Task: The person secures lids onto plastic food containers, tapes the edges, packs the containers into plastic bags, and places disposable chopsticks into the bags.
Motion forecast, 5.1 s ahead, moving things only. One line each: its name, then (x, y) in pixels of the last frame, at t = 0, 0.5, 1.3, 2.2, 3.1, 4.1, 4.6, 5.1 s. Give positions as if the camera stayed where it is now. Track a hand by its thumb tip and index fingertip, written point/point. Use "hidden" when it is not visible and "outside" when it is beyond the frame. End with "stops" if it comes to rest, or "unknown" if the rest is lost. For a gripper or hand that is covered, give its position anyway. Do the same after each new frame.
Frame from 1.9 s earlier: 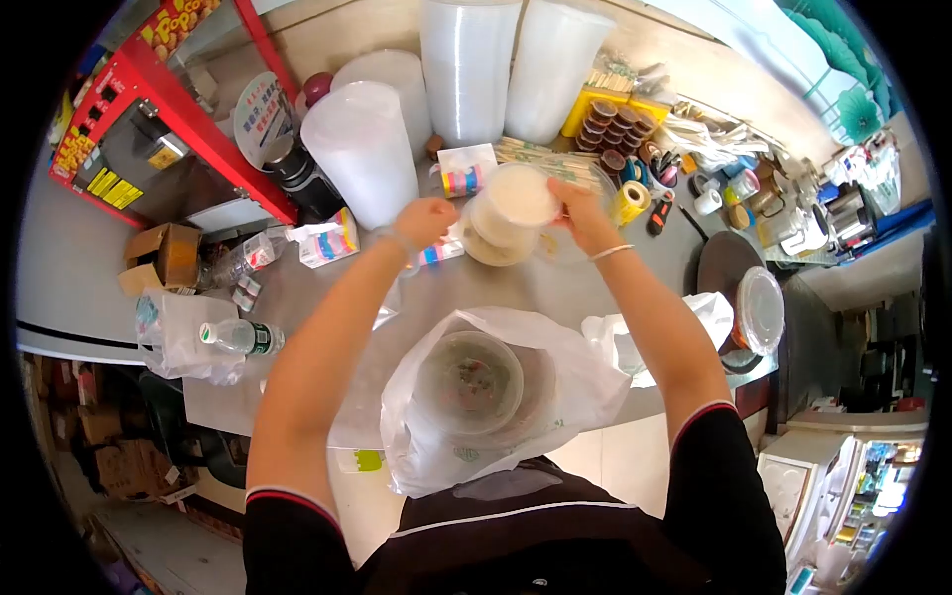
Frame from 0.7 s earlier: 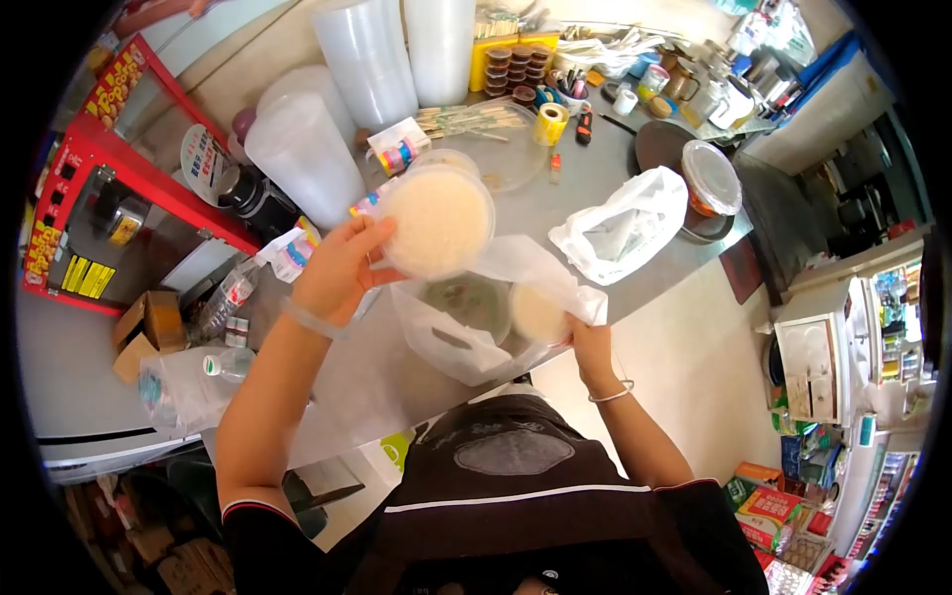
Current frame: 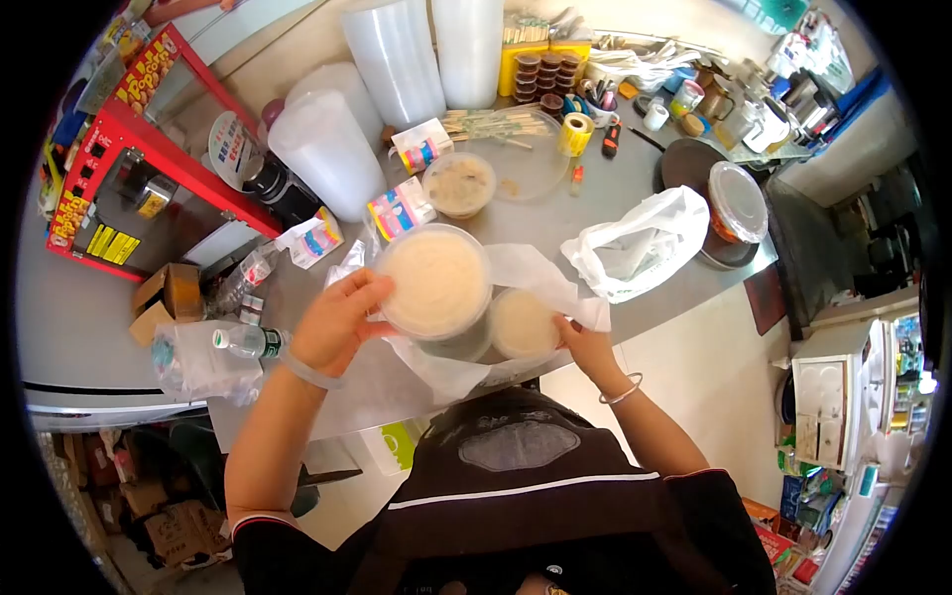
round lidded container of rice: (524, 323) (503, 334) stops
round lidded container of rice: (434, 281) (535, 286) (497, 255) (483, 267) stops
white plastic takeaway bag: (491, 323) (498, 317) (490, 301) (491, 298) (459, 308) (457, 320) stops
left hand: (387, 281)/(397, 289) (469, 277)/(468, 261) (482, 219)/(481, 214) (466, 349)/(391, 303) (339, 339)/(337, 280) (406, 486)/(389, 490) (422, 491)/(410, 485) (423, 472)/(406, 462)
right hand: (563, 317)/(563, 312) (556, 279)/(534, 265) (511, 247)/(508, 239) (560, 272)/(558, 227) (543, 268)/(508, 210) (482, 112)/(488, 105) (480, 106)/(481, 102) (486, 109)/(489, 102)

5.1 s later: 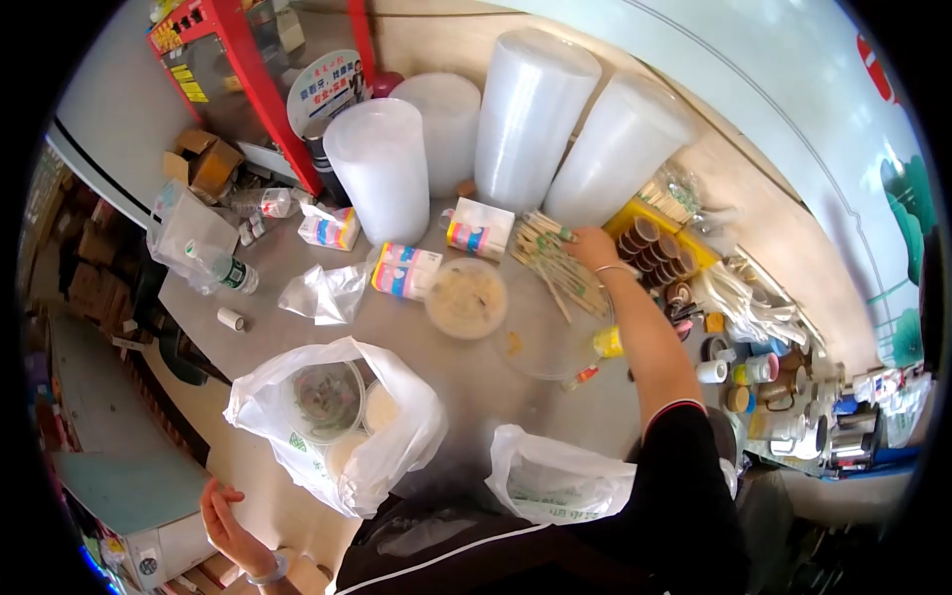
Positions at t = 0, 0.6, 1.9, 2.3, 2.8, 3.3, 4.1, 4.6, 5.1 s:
bunch of wrapped disposable chopsticks: (552, 231) (583, 204) (489, 494) (466, 440) (444, 439) (464, 464) (346, 456) (408, 563) (301, 406)
wrapped disposable chopsticks: hidden hidden (539, 440) (552, 461) (507, 522) (525, 535) (518, 358) (489, 339) (489, 339)
left hand: (213, 497)/(213, 478) (209, 503)/(210, 486) (482, 533)/(492, 542) (484, 511)/(496, 491) (453, 489)/(458, 483) (467, 510)/(471, 504) (372, 532)/(395, 541) (293, 518)/(257, 471) (193, 374)/(209, 332)
right hand: (562, 247)/(573, 241) (578, 220)/(585, 222) (507, 481)/(497, 464) (546, 457)/(537, 446) (505, 532)/(507, 524) (534, 552)/(536, 540) (539, 337)/(536, 334) (492, 566)/(459, 570) (309, 425)/(320, 408)

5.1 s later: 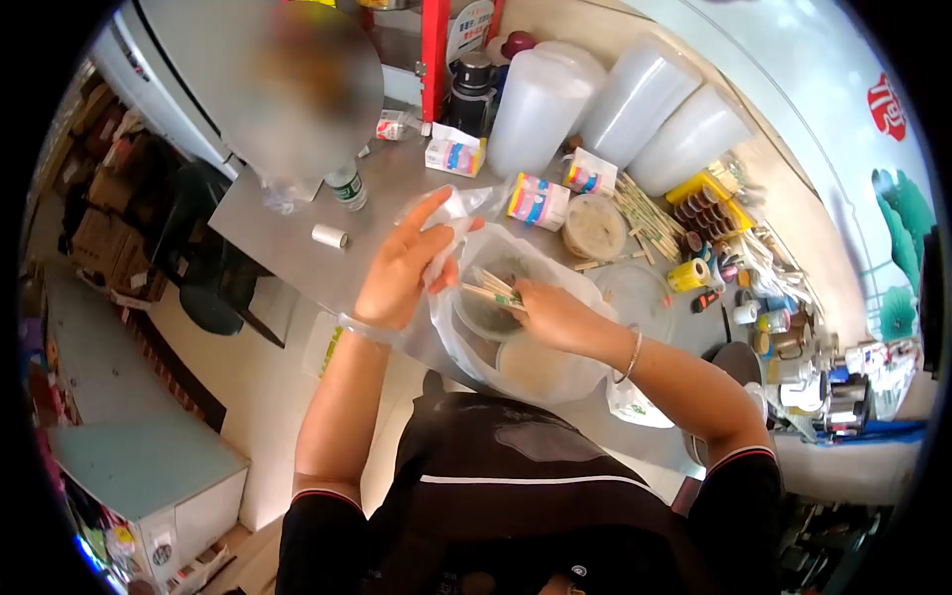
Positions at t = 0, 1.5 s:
white plastic takeaway bag: (521, 317) (478, 280)
bunch of wrapped disposable chopsticks: (501, 296) (523, 250)
left hand: (451, 231)/(450, 196) (485, 185)/(513, 199)
right hand: (514, 314)/(521, 297) (569, 294)/(575, 277)

